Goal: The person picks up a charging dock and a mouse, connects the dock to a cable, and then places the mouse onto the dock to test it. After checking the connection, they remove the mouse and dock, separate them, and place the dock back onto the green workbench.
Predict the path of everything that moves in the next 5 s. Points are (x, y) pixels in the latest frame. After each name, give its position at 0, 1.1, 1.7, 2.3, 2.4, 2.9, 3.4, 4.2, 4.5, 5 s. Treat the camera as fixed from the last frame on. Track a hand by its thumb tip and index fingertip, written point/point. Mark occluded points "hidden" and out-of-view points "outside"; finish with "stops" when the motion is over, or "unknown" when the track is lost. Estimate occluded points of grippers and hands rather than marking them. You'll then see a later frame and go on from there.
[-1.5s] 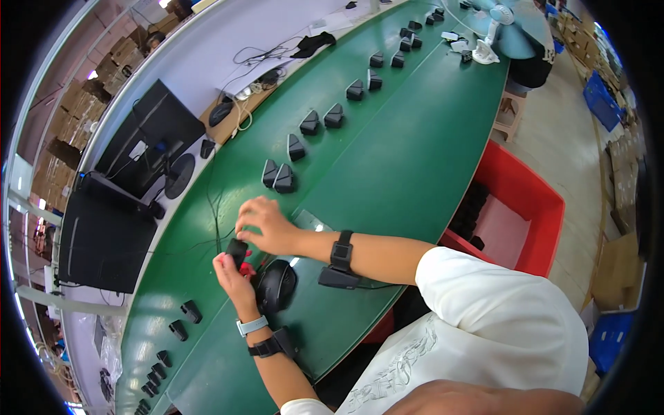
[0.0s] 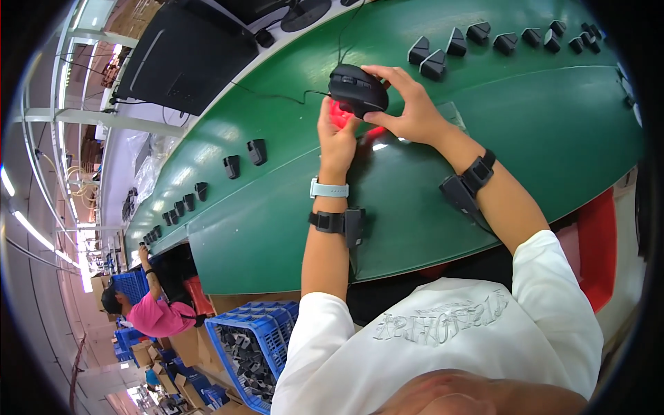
black wireless mouse: (358, 87) (373, 91) (393, 153) stops
black charging dock: (351, 107) (340, 108) (350, 109) (362, 111) (360, 112) (369, 108) (364, 114) (280, 123) (282, 128) (289, 142)
black charging dock: (434, 65) (434, 65) (434, 65) (434, 65) (434, 65) (434, 65) (434, 65) (434, 65) (410, 74) (380, 93)
thin black charging cable: (307, 94) hidden (339, 66) (362, 71) (361, 73) (362, 69) (355, 71) (355, 95) (369, 86) (369, 91)
left hand: (362, 112)/(346, 90) (318, 109)/(317, 89) (347, 105)/(335, 103) (362, 113)/(348, 105) (363, 114)/(348, 107) (373, 109)/(357, 100) (374, 112)/(357, 103) (295, 119)/(272, 121) (305, 112)/(286, 109) (367, 111)/(350, 86)
right hand: (369, 116)/(365, 67) (376, 120)/(357, 85) (375, 108)/(372, 91) (371, 102)/(365, 93) (371, 104)/(365, 94) (381, 96)/(375, 88) (377, 98)/(373, 89) (372, 95)/(385, 85) (396, 82)/(416, 64) (377, 111)/(381, 89)

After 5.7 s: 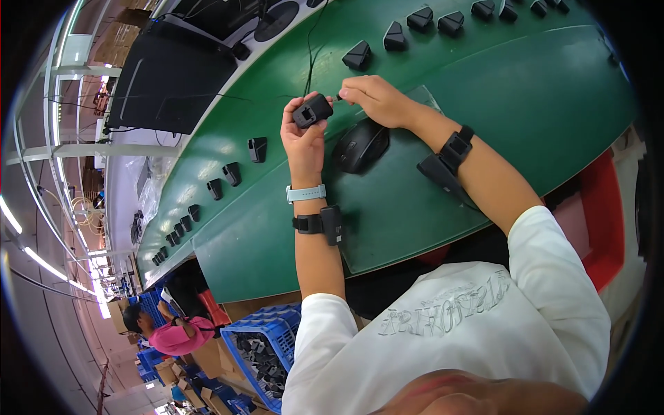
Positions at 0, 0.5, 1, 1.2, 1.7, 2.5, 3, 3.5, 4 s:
black wireless mouse: (362, 145) (362, 145) (362, 145) (355, 147) (341, 81) (331, 85) (324, 93) (325, 91) (354, 151)
black charging dock: (312, 111) (319, 113) (323, 109) (293, 110) (299, 108) (319, 100) (320, 114) (317, 112) (309, 108)
thin black charging cable: (336, 98) (335, 103) (340, 92) (299, 68) (271, 85) (277, 97) (282, 105) (281, 105) (295, 62)
left hand: (325, 122)/(303, 99) (333, 123)/(311, 101) (336, 116)/(316, 99) (298, 107)/(291, 105) (299, 113)/(296, 114) (324, 109)/(309, 93) (327, 117)/(315, 94) (325, 117)/(314, 95) (316, 103)/(302, 101)
right hand: (343, 92)/(354, 98) (341, 105)/(352, 109) (342, 102)/(345, 91) (367, 137)/(340, 117) (348, 75)/(336, 62) (343, 104)/(332, 55) (338, 120)/(323, 73) (337, 117)/(328, 70) (374, 151)/(341, 142)

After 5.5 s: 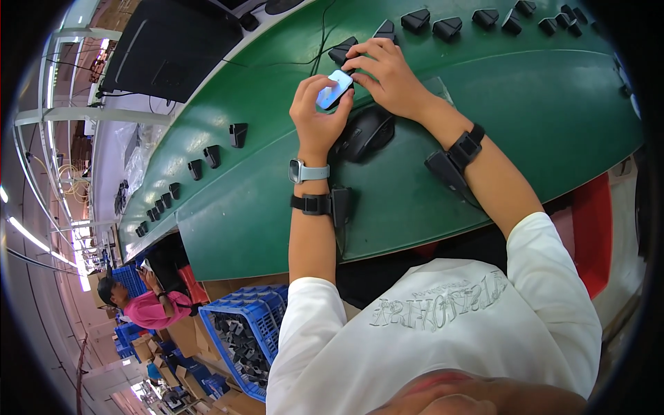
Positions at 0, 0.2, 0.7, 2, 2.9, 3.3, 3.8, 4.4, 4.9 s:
black wireless mouse: (366, 133) (366, 133) (366, 133) (366, 133) (366, 133) (366, 133) (357, 78) (348, 56) (340, 67)
black charging dock: (334, 89) (334, 89) (336, 91) (264, 122) stops
black charging dock: (342, 50) (342, 50) (342, 50) (327, 57) (331, 86) (308, 78) (294, 84) (334, 77) (337, 87)
thin black charging cable: (327, 54) (324, 54) (318, 65) (352, 65) (350, 72) (306, 54) (258, 72) (291, 60) (292, 75)
left hand: (349, 91)/(333, 82) (350, 92)/(333, 81) (349, 94)/(333, 82) (333, 63)/(314, 51) (333, 89)/(331, 73) (313, 82)/(309, 75) (298, 89)/(296, 78) (337, 89)/(326, 91) (338, 90)/(331, 72)
right hand: (357, 75)/(349, 67) (357, 76)/(349, 67) (360, 79)/(353, 73) (356, 65)/(354, 67) (356, 81)/(359, 79) (367, 93)/(355, 66) (378, 92)/(356, 65) (355, 73)/(354, 43) (352, 89)/(345, 49)

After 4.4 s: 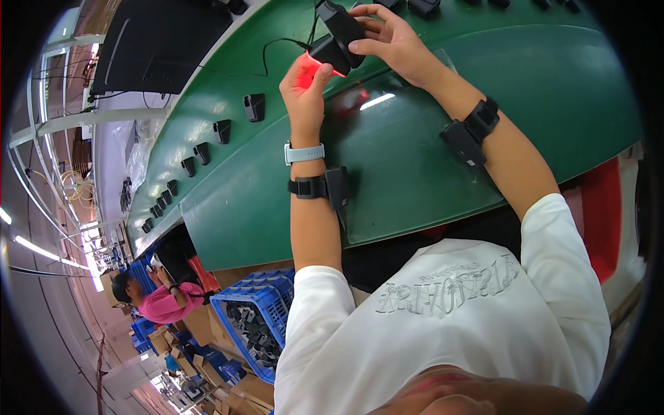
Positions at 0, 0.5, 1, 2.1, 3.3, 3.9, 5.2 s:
black wireless mouse: (341, 31) (333, 44) (332, 47) (371, 108) stops
black charging dock: (328, 55) (332, 65) (329, 69) (323, 64) (331, 65) (328, 67) (285, 81)
thin black charging cable: (278, 40) (281, 56) (286, 58) (321, 13) (336, 14) (332, 19) (336, 60)
left hand: (332, 67)/(321, 70) (334, 69)/(324, 49) (336, 74)/(328, 50) (337, 64)/(320, 58) (347, 66)/(329, 58) (348, 67)/(327, 59) (296, 65)/(287, 73)
right hand: (351, 49)/(348, 16) (349, 67)/(338, 23) (346, 69)/(341, 22) (366, 68)/(354, 64) (348, 57)/(334, 46) (359, 37)/(353, 19) (358, 48)/(360, 48)

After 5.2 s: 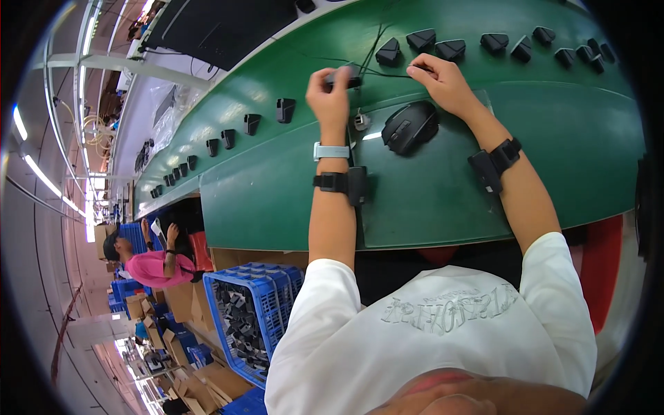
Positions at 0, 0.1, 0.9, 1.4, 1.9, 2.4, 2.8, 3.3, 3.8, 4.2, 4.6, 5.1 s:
black wireless mouse: (410, 128) (410, 128) (410, 128) (410, 128) (410, 128) (409, 127) (413, 57) (410, 61) (403, 59) (402, 60) (400, 64) (409, 120)
black charging dock: (341, 82) (331, 91) (328, 96) stops
black charging dock: (388, 52) (388, 52) (412, 46) (405, 65) (404, 76) (365, 70) (369, 70) (398, 73) (403, 72) (408, 71) (408, 74) (396, 66)
thin black charging cable: (390, 76) (391, 72) (405, 64) (405, 72) (404, 74) (361, 38) (342, 47) (355, 40) (353, 61) (357, 60) (357, 61) (383, 29)
left hand: (353, 71)/(343, 76) (321, 78)/(315, 93) (374, 52)/(372, 41) (386, 76)/(369, 58) (397, 86)/(376, 67) (356, 65)/(351, 58) (347, 68)/(352, 55) (386, 79)/(370, 55) (404, 88)/(388, 63) (402, 91)/(389, 67) (399, 86)/(385, 64) (388, 71)/(375, 63)
right hand: (412, 70)/(413, 71) (413, 70)/(414, 72) (414, 63)/(413, 66) (407, 75)/(412, 79) (407, 77)/(410, 80) (431, 125)/(401, 107) (424, 75)/(413, 46) (418, 71)/(414, 43) (413, 85)/(420, 44) (408, 83)/(413, 44) (405, 88)/(411, 47) (419, 127)/(403, 103)

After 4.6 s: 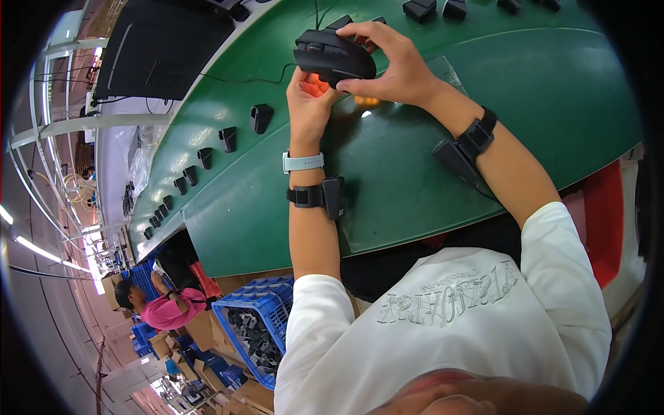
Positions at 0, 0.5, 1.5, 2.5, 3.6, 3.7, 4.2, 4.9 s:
black wireless mouse: (334, 56) (362, 116) (368, 118) stops
black charging dock: (329, 78) (316, 69) (329, 75) (334, 71) (265, 105) hidden hidden hidden
black charging dock: (340, 23) (340, 23) (340, 23) (340, 23) (340, 23) (340, 23) (333, 36) (358, 55)
thin black charging cable: (287, 65) (307, 20) (315, 47) (353, 53) (315, 71) (325, 64) (335, 58) (335, 45)
left hand: (342, 80)/(321, 58) (325, 67)/(309, 61) (347, 75)/(331, 67) (360, 80)/(337, 63) (255, 88)/(233, 94) (281, 68)/(261, 59) (309, 51)/(305, 37) (315, 71)/(310, 55)
right hand: (346, 83)/(341, 34) (375, 121)/(351, 98) (352, 60)/(345, 51) (357, 57)/(354, 50) (336, 87)/(339, 76) (339, 82)/(344, 74) (340, 76)/(343, 69) (339, 64)/(342, 60)

